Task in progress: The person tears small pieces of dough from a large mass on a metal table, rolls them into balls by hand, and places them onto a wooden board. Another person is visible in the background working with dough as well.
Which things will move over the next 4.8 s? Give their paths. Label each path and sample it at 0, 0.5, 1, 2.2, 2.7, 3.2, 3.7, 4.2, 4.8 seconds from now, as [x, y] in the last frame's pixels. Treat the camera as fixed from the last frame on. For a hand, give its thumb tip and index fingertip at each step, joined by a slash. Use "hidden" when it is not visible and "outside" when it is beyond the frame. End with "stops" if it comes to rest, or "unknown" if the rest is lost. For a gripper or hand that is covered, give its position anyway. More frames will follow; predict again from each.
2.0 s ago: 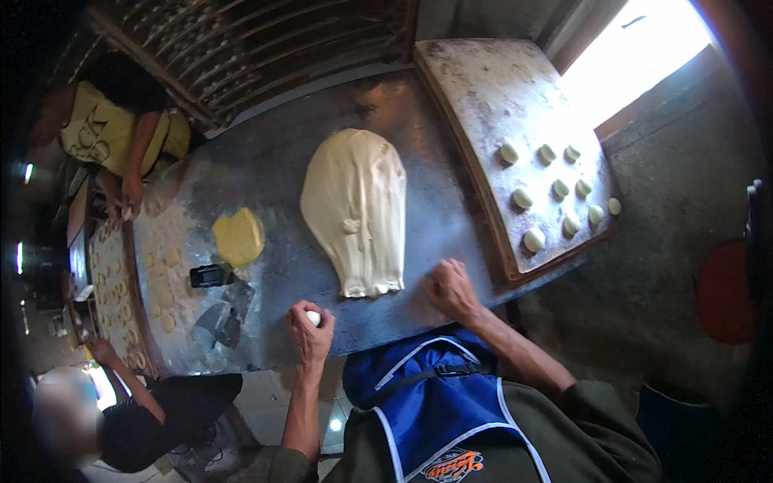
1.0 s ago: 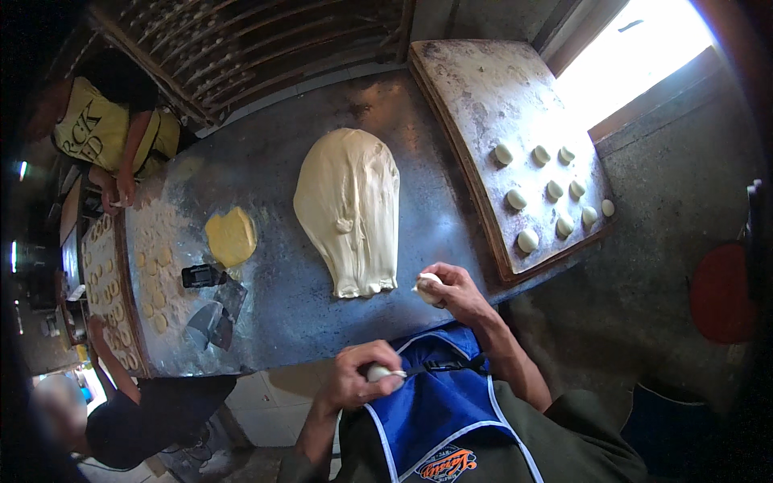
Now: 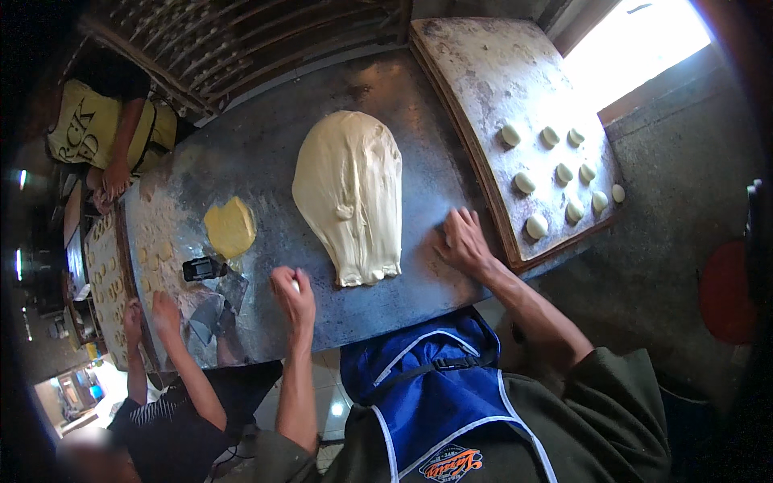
small dough ball: [295, 285] [303, 306] [544, 146] [597, 139] stops
small dough ball: hidden hidden hidden hidden hidden hidden [381, 405] [337, 335] [306, 278]
small dough ball: hidden hidden hidden hidden hidden [331, 286] [395, 278] [423, 269] [450, 260]
left hand: [304, 278]/[295, 278] [308, 302]/[302, 295] [531, 162]/[564, 128] [379, 276]/[364, 261] [385, 264]/[407, 273] [382, 289]/[386, 292] [391, 446]/[401, 416] [346, 276]/[332, 277] [318, 268]/[303, 266]
right hand: [438, 237]/[448, 227] [447, 266]/[450, 260] [508, 270]/[505, 255] [406, 283]/[398, 290] [394, 301]/[403, 303] [322, 292]/[316, 286] [394, 273]/[393, 282] [409, 256]/[419, 248] [440, 260]/[450, 248]

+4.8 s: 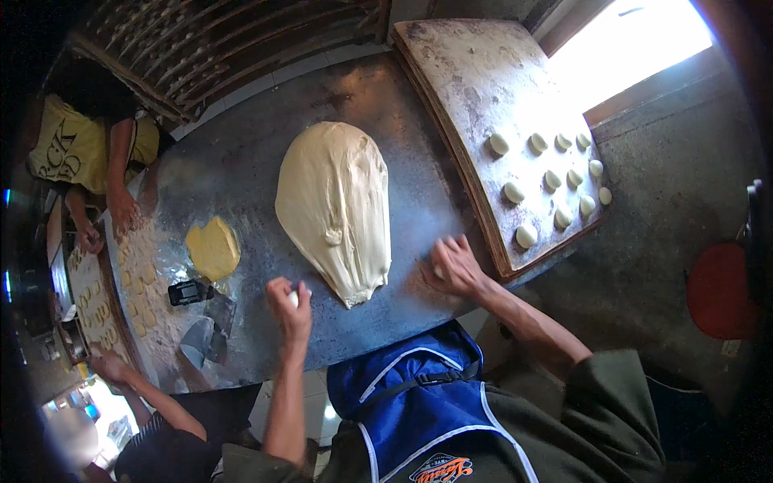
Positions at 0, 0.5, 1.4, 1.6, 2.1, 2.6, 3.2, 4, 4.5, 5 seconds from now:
small dough ball: [294, 298] [330, 314] [300, 318] [300, 322] [442, 67] [446, 60] stops
small dough ball: [437, 270] hidden hidden hidden [479, 193] [468, 93] stops
left hand: [304, 287]/[290, 286] [334, 305]/[325, 308] [305, 309]/[296, 311] [307, 331]/[311, 314] [437, 87]/[448, 41] [351, 115]/[314, 84] [379, 285]/[393, 284] [382, 255]/[391, 263] [402, 343]/[391, 343] [287, 291]/[273, 285]
right hand: [426, 270]/[436, 258] [391, 290]/[403, 278] [420, 255]/[424, 257] [430, 278]/[434, 267] [473, 207]/[473, 170] [473, 125]/[514, 82] [380, 279]/[377, 252] [401, 326]/[414, 328] [318, 305]/[333, 298] [414, 260]/[423, 240]

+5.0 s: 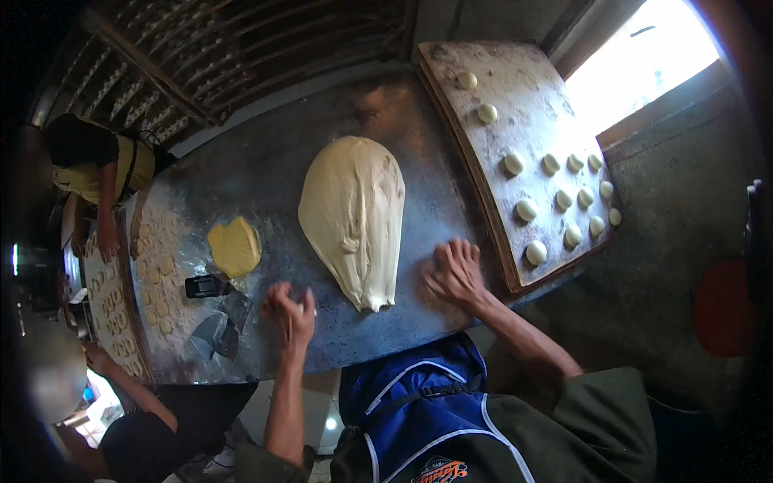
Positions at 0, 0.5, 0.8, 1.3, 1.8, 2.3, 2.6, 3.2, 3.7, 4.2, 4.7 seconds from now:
small dough ball: [309, 312] [313, 300] [315, 293] [325, 324] [313, 320] [375, 376] [315, 334] [341, 304] [301, 308] [311, 323] [310, 331]
small dough ball: hidden hidden hidden [444, 298] [452, 280] [451, 309] hidden hidden hidden hidden hidden
left hand: [303, 292]/[290, 285] [340, 294]/[327, 297] [326, 291]/[317, 291] [329, 310]/[320, 310] [320, 329]/[320, 303] [393, 380]/[383, 362] [319, 330]/[300, 311] [348, 294]/[339, 296] [306, 296]/[301, 299] [321, 315]/[310, 315] [309, 340]/[318, 322]
right hand: [429, 273]/[439, 253] [398, 290]/[409, 274] [409, 267]/[420, 255] [437, 294]/[445, 282] [447, 276]/[454, 264] [441, 314]/[439, 302] [441, 319]/[446, 303] [407, 283]/[423, 270] [440, 277]/[452, 268] [428, 286]/[435, 276] [460, 285]/[463, 275]

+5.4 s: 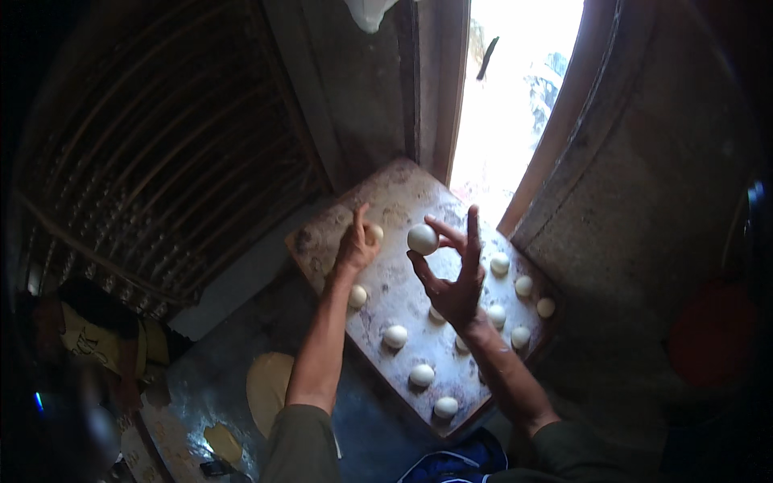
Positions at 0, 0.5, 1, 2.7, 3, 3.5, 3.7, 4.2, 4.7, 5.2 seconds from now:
large dough mass: [269, 389] [269, 389] [274, 423] [296, 402] stops
small dough ball: [422, 239] [415, 262] stops
small dough ball: hidden hidden hidden [293, 479] [296, 472] [301, 476] [303, 478] [296, 460] [301, 478] [293, 478]
small dough ball: hidden hidden hidden [400, 442] [403, 451] [376, 429] [402, 447] [398, 446] stops
left hand: [377, 248]/[368, 210] [281, 455]/[261, 446] [336, 462]/[317, 453] [299, 470]/[283, 469] [287, 466]/[279, 469] [295, 455]/[288, 460] [307, 474]/[296, 474] [296, 451]/[288, 456] [301, 473]/[295, 475] outside/[281, 471]
right hand: [406, 257]/[461, 203] [386, 408]/[379, 369] [340, 455]/[340, 461] [392, 450]/[389, 441] [394, 449]/[393, 441] [365, 433]/[371, 418] [393, 452]/[394, 440] [360, 432]/[365, 422] [388, 442]/[389, 440] [381, 427]/[381, 430]

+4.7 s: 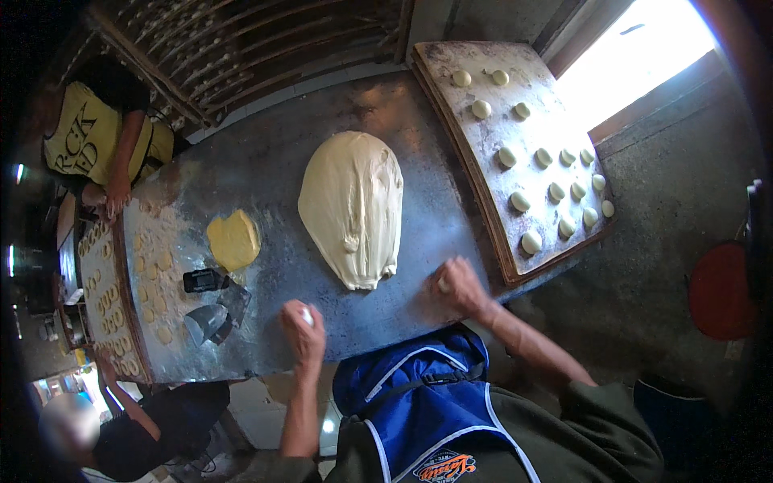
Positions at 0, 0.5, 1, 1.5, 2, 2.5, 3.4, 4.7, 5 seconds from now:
small dough ball: [307, 315] [301, 312] [329, 309] [541, 85] [530, 81] stops
small dough ball: [443, 284] [450, 279] [458, 274] [536, 192] [545, 108] stops
left hand: [311, 307]/[304, 309] [309, 331]/[294, 298] [331, 328]/[346, 310] [530, 98]/[545, 70] [526, 93]/[533, 54] [383, 333]/[387, 339] [385, 254]/[412, 270] [317, 273]/[304, 274] [320, 290]/[305, 292]
right hand: [435, 281]/[441, 276] [435, 259]/[438, 260] [475, 296]/[473, 260] [537, 204]/[537, 184] [547, 130]/[591, 108] [410, 276]/[398, 241] [409, 294]/[413, 288] [411, 271]/[417, 246] [427, 272]/[434, 256]

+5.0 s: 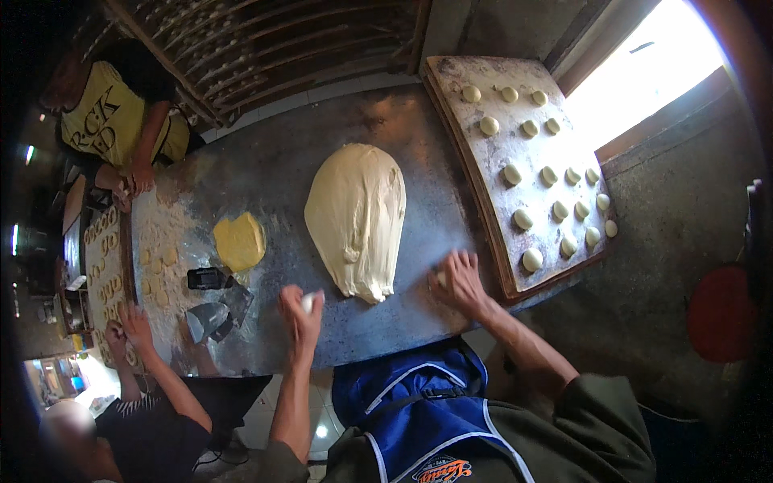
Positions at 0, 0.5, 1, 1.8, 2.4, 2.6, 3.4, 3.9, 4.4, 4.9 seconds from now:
small dough ball: [308, 303] [330, 299] [310, 319] [305, 322] [386, 228] [526, 114] [558, 100] stops
small dough ball: [440, 278] [441, 286] [442, 295] hidden hidden [524, 212] [572, 129] stops
left hand: [322, 296]/[308, 297] [337, 294]/[325, 292] [318, 304]/[311, 305] [308, 318]/[303, 317] [395, 251]/[410, 234] [527, 125]/[547, 103] [450, 159]/[443, 131] [372, 295]/[344, 268] [379, 345]/[375, 330] [376, 292]/[380, 302]
right hand: [429, 284]/[437, 269] [407, 278]/[423, 265] [428, 288]/[438, 277] [430, 278]/[437, 271] [445, 311]/[441, 302] [535, 219]/[533, 194] [560, 185]/[585, 155] [423, 314]/[419, 294] [373, 305]/[375, 313] [389, 430]/[385, 420]

